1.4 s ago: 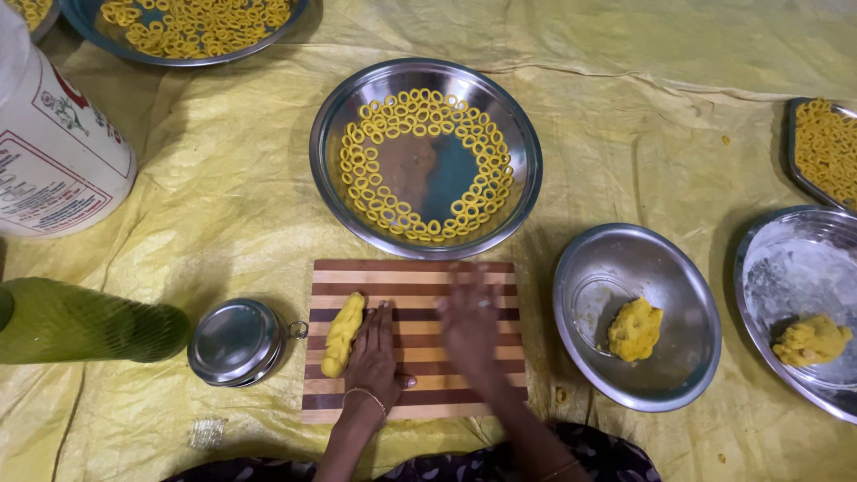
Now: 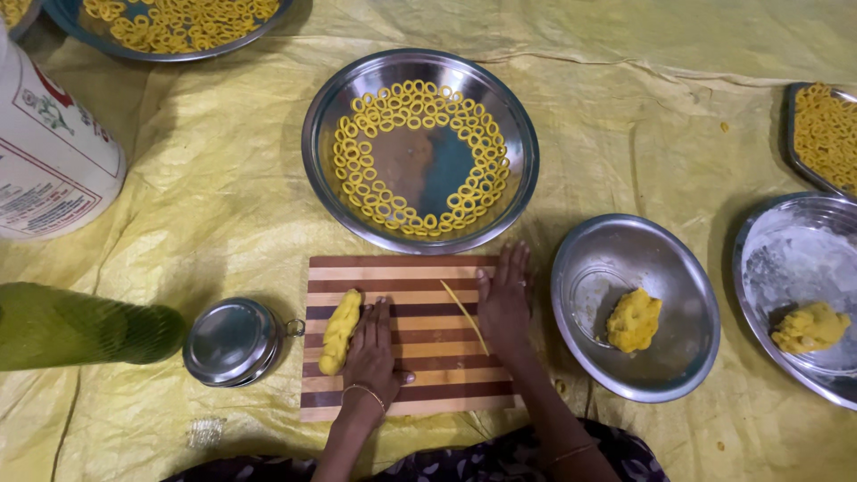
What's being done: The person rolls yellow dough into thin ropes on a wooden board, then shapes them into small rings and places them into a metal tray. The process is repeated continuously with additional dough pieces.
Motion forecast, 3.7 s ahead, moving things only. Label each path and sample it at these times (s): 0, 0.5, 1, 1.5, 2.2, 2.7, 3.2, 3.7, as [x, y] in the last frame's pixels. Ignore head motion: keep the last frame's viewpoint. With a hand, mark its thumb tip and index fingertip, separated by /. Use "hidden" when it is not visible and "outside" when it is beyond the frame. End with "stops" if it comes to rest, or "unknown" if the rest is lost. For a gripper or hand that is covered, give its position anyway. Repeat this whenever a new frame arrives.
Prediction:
thin yellow dough rope: [466, 315] [470, 314] [474, 314] [477, 314] [478, 335] [451, 382] [450, 372] [437, 378]
left hand: [412, 378]/[382, 297] [412, 376]/[383, 298] [412, 375]/[384, 298] [415, 375]/[388, 301] [414, 388]/[412, 353] [416, 368]/[434, 374] [422, 393]/[426, 386] [429, 380]/[428, 372]
right hand: [477, 272]/[506, 244] [444, 288]/[469, 257] [405, 320]/[425, 279] [494, 304]/[497, 296] [487, 343]/[488, 340] [472, 389]/[461, 383] [471, 391]/[466, 375] [449, 390]/[447, 377]

